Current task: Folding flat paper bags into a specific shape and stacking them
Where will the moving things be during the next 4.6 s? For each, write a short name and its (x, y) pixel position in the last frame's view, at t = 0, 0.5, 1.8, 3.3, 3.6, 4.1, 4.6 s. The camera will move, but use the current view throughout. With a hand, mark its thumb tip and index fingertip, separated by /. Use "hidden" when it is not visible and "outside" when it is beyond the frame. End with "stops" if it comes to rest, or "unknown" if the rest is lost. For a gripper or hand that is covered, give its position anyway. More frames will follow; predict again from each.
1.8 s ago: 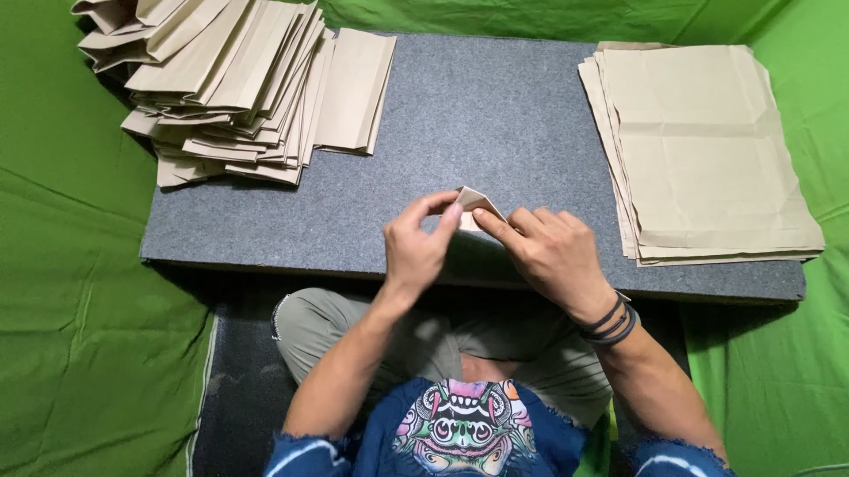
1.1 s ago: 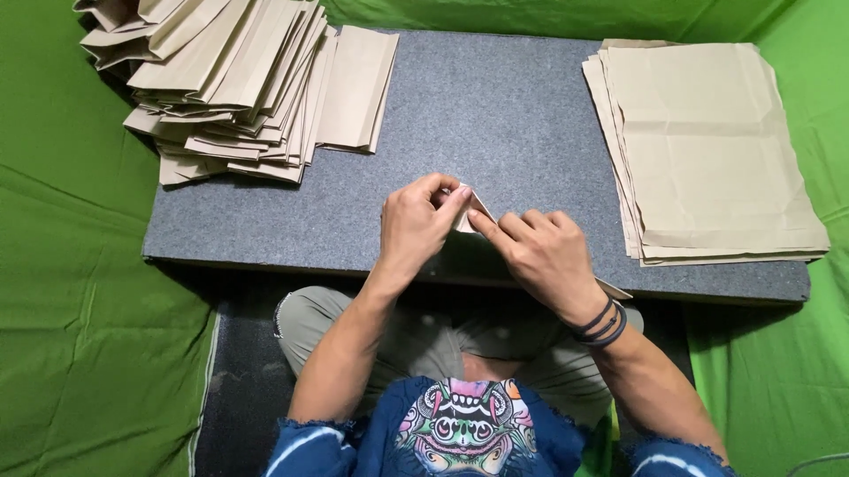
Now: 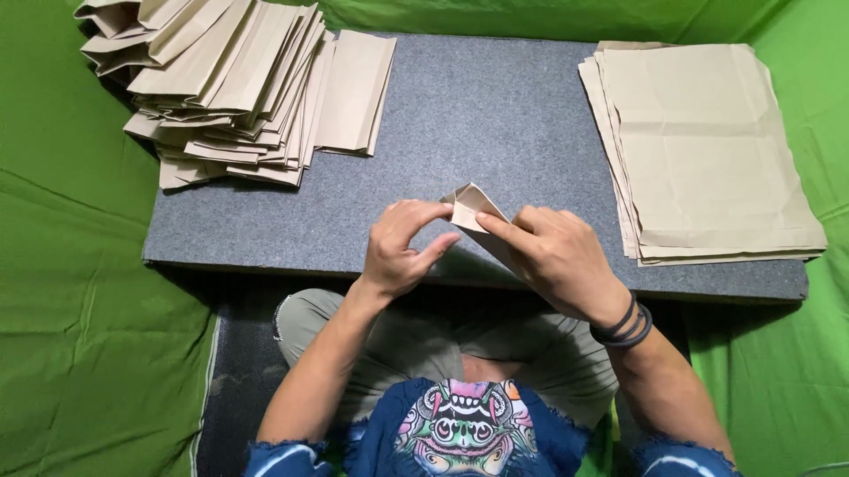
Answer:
brown paper bag: (511, 246) (509, 249) (507, 255) (523, 263) (525, 273) stops
left hand: (459, 234)/(453, 209) (472, 232)/(454, 196) (472, 235)/(476, 213) (480, 272)/(475, 226) (477, 261)/(474, 232) (476, 253)/(470, 236) (478, 255)/(478, 242)
right hand: (514, 232)/(478, 216) (507, 233)/(480, 217) (506, 244)/(476, 221) (527, 250)/(487, 238) (525, 253)/(489, 246) stops

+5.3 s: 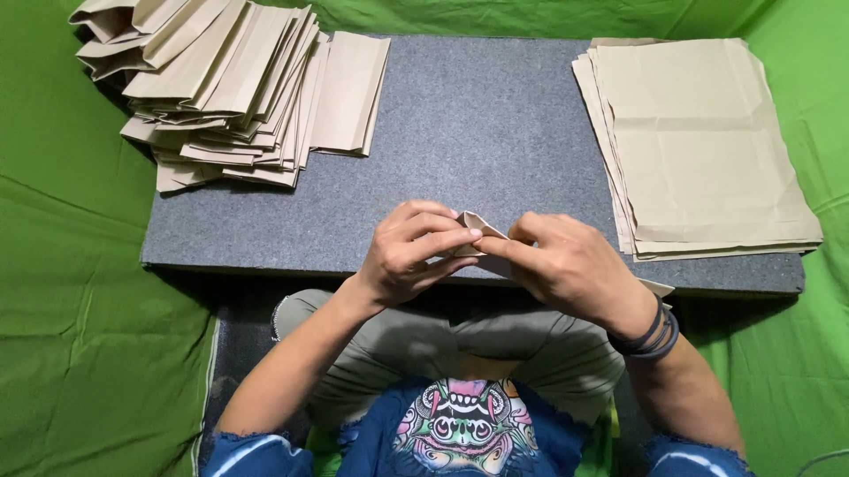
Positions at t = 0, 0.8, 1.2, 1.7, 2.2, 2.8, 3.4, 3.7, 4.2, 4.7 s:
brown paper bag: (524, 276) (523, 279) (526, 284) (528, 283) (528, 280) (525, 280) (531, 272) (520, 250) stops
left hand: (476, 253)/(477, 234) (470, 257)/(469, 243) (471, 258)/(475, 244) (480, 252)/(482, 236) (484, 256)/(488, 242) (480, 246)/(477, 230) (480, 241)/(481, 230) (462, 226)/(462, 213) (466, 230)/(465, 216) (469, 235)/(466, 219)
right hand: (513, 251)/(486, 244) (515, 253)/(482, 246) (514, 254)/(491, 249) (500, 245)/(507, 245) (499, 244)/(508, 245) (503, 244)/(505, 240) (506, 245)/(507, 231) (517, 239)/(510, 216) (486, 237)/(488, 226) (489, 237)/(485, 226)

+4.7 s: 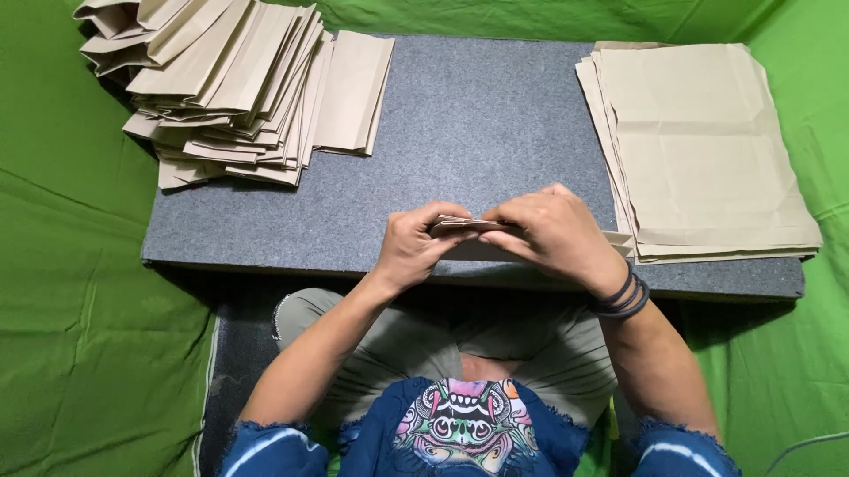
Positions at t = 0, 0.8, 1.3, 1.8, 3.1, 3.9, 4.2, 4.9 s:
brown paper bag: (525, 248) (526, 250) (512, 241) (494, 232) (488, 223) (480, 173) stops
left hand: (473, 234)/(471, 217) (476, 233)/(470, 219) (462, 224)/(456, 213) (439, 214)/(430, 197) (432, 214)/(437, 199) (496, 201)/(498, 183) (490, 194)/(494, 181) (509, 197)/(511, 185)
right hand: (493, 236)/(490, 225) (493, 237)/(492, 228) (506, 232)/(508, 225) (534, 229)/(540, 223) (543, 222)/(544, 218) (534, 202)/(535, 178) (563, 195)/(575, 174) (556, 188)/(562, 173)

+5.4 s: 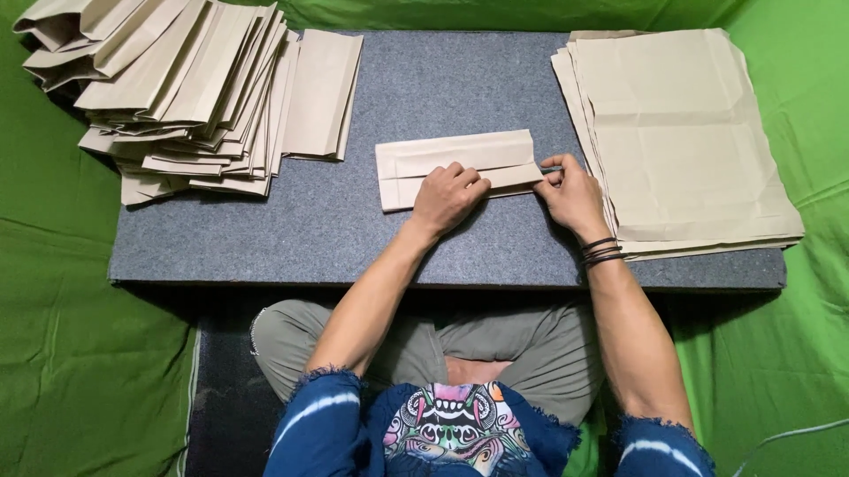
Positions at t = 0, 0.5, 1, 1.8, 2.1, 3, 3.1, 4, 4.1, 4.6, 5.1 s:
left hand: (484, 185)/(484, 182) (490, 187)/(490, 181) (429, 195)/(436, 187) (418, 199)/(426, 191) (418, 198)/(426, 191) (426, 200)/(424, 197) (479, 208)/(482, 186) (419, 222)/(410, 189) (420, 221)/(411, 188) (416, 209)/(402, 191) (475, 160)/(490, 147)
right hand: (540, 187)/(543, 170) (517, 183)/(512, 173) (516, 179)/(510, 181) (528, 184)/(507, 176) (530, 184)/(506, 176) (533, 196)/(514, 178) (534, 196)/(514, 176) (481, 209)/(467, 187) (451, 211)/(438, 186) (534, 201)/(529, 177) (532, 200)/(525, 176)

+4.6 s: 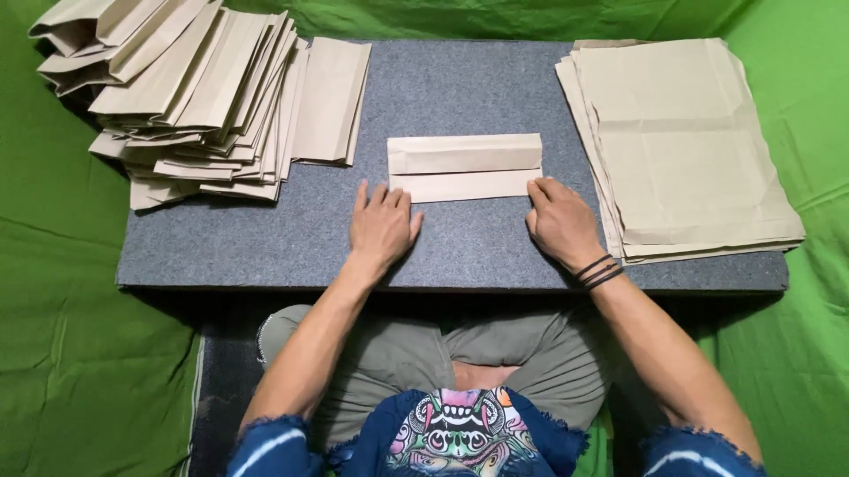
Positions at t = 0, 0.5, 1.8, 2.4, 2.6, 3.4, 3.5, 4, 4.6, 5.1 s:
brown paper bag: (466, 167) (464, 169) (441, 225) (433, 224) stops
left hand: (420, 214)/(405, 197) (477, 167)/(492, 154) (463, 191)/(446, 191) (467, 176)/(458, 182) (467, 174)/(455, 180) (471, 176)/(455, 182) (472, 176)/(456, 182) (478, 190)/(467, 178) (477, 183)/(468, 178) (476, 180)/(464, 181)
right hand: (536, 207)/(531, 183) (533, 206)/(527, 183) (501, 221)/(502, 214) (488, 231)/(490, 225) (488, 230)/(490, 226) (483, 223)/(485, 204) (484, 223)/(485, 203) (483, 224)/(481, 200) (482, 221)/(481, 202) (482, 217)/(480, 194)

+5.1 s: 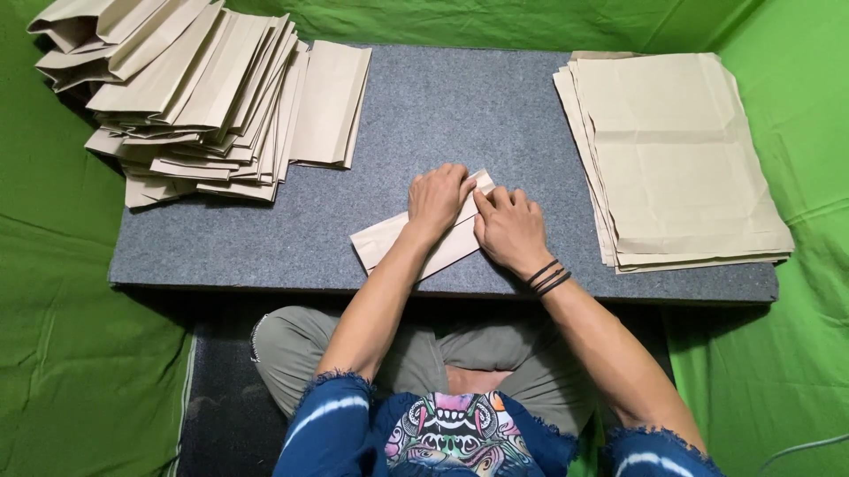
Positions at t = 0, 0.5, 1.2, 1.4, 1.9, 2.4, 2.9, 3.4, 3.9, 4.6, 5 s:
brown paper bag: (431, 227) (431, 228) (433, 234) (431, 234) (438, 237) (435, 239) (433, 239) (429, 243) (460, 239) (484, 173) (457, 198)
left hand: (474, 182)/(461, 182) (462, 197)/(443, 184) (438, 206)/(430, 202) (443, 204)/(432, 202) (450, 217)/(445, 205) (445, 214)/(441, 191) (439, 254)/(419, 215) (404, 260)/(378, 221) (426, 243)/(421, 249) (439, 186)/(442, 187) (439, 221)/(442, 212)
right hand: (479, 219)/(477, 195) (483, 215)/(483, 191) (486, 217)/(490, 190) (480, 220)/(484, 196) (496, 214)/(509, 183) (478, 227)/(478, 201) (454, 238)/(465, 200) (462, 227)/(479, 190) (501, 205)/(513, 165) (520, 181)/(512, 176) (487, 218)/(481, 214)

